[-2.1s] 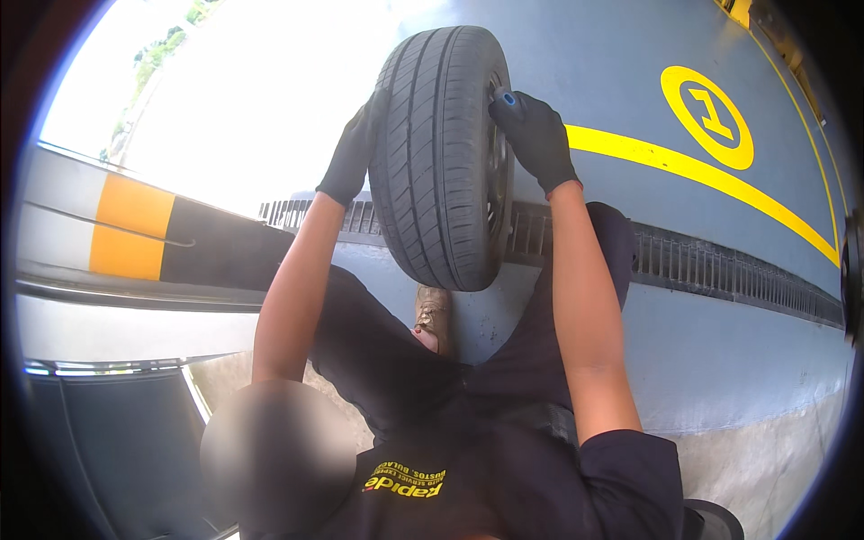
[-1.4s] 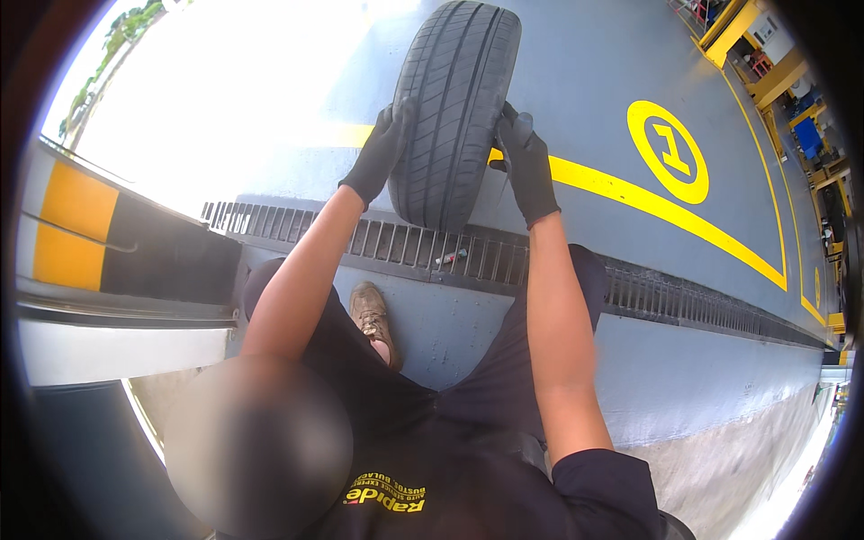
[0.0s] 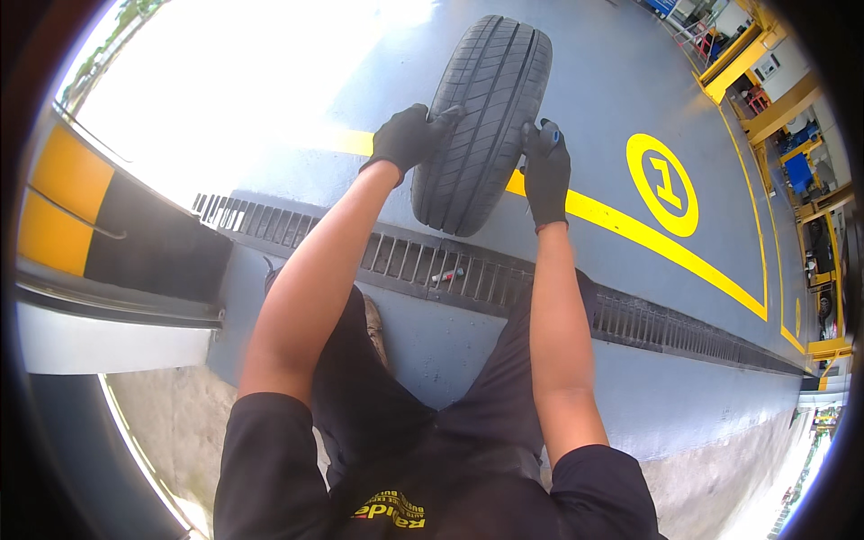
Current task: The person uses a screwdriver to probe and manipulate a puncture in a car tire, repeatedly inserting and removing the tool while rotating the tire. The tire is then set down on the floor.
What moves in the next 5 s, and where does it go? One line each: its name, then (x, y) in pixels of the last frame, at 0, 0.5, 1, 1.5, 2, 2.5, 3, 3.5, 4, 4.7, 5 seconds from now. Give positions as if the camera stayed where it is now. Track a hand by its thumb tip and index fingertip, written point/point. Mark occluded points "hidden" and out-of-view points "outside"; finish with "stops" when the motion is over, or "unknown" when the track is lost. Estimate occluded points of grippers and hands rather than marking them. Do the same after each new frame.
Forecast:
car tire on steel rim: (481, 126) (634, 290) stops
blue-handled screwdriver: (551, 134) (504, 207) (445, 250) hidden hidden hidden hidden hidden hidden hidden hidden
left hand: (458, 114)/(427, 128) (413, 162)/(399, 155) (433, 217)/(420, 194) (455, 278)/(443, 257) stops
right hand: (527, 133)/(538, 131) (496, 219)/(503, 202) (449, 262)/(449, 244) (430, 280)/(443, 260) (434, 280)/(447, 267) (433, 279)/(444, 266) (435, 275)/(444, 265) stops

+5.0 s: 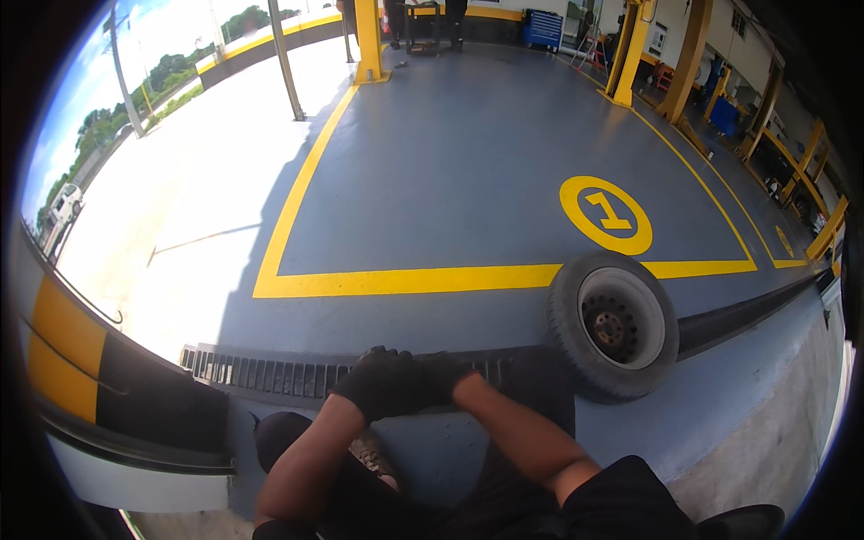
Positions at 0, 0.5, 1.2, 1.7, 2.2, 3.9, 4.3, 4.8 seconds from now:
blue-handled screwdriver: hidden hidden hidden hidden hidden (481, 376) (489, 365) (500, 352)
left hand: (423, 392)/(405, 377) (418, 391)/(405, 382) (412, 391)/(407, 378) (408, 375)/(407, 360) (401, 290)/(406, 261) (469, 306)/(489, 304) (424, 352)/(421, 334) (416, 346)/(424, 348)
right hand: (407, 392)/(413, 375) (403, 389)/(408, 377) (398, 390)/(406, 375) (394, 385)/(399, 372) (397, 311)/(412, 301) (523, 316)/(513, 338) (411, 362)/(413, 359) (411, 329)/(416, 324)

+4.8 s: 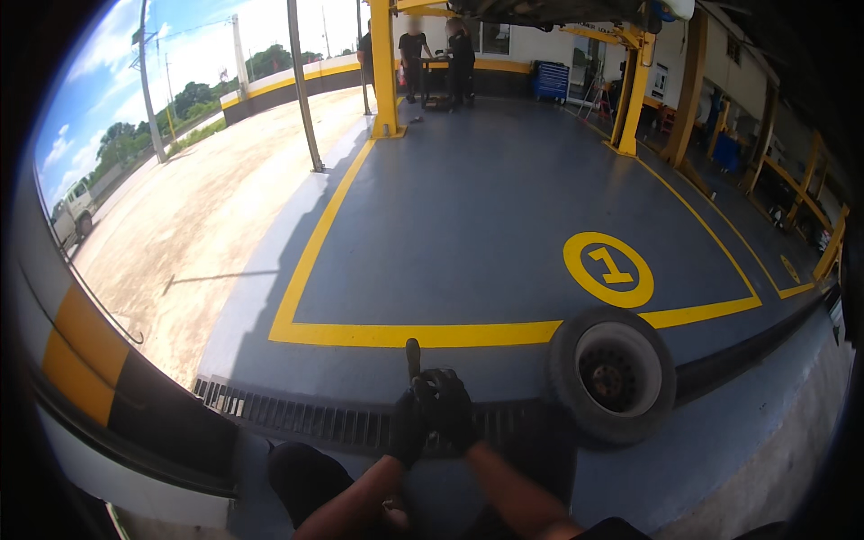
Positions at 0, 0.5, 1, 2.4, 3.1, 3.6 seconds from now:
left hand: (427, 395)/(435, 397) (486, 432)/(493, 416) (443, 378)/(455, 377) (396, 369)/(405, 384) (396, 370)/(409, 390) (459, 419)/(457, 417)
right hand: (424, 379)/(429, 376) (534, 349)/(516, 354) (437, 395)/(440, 378) (415, 448)/(418, 445) (415, 431)/(418, 428) (417, 466)/(415, 451)

